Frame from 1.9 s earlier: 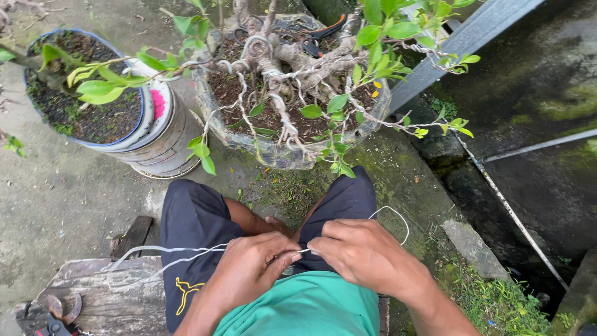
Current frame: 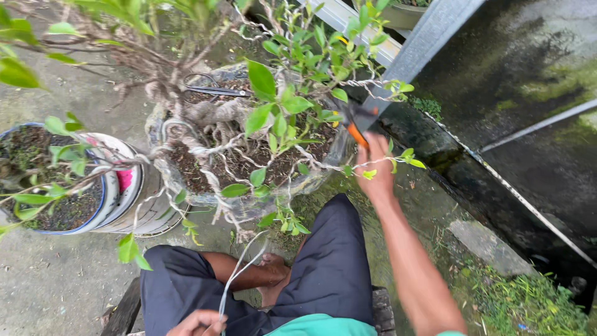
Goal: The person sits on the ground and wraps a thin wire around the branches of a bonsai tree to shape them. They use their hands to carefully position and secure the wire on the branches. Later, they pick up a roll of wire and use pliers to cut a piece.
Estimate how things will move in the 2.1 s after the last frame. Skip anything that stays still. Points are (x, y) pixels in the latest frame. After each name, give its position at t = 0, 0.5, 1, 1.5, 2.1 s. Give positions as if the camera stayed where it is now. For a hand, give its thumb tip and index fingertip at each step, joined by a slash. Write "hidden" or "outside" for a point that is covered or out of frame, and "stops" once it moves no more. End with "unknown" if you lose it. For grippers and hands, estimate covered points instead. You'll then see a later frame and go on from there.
orange and black pliers: (354, 124) (397, 263) (376, 303) (378, 303) (368, 308)
coil of thin silver wire: hidden (298, 279) (321, 281) (323, 288) (309, 294)
right hand: (363, 148)/(360, 136) (395, 294)/(393, 279) outside/(375, 286) (382, 328)/(375, 288) (374, 332)/(369, 293)

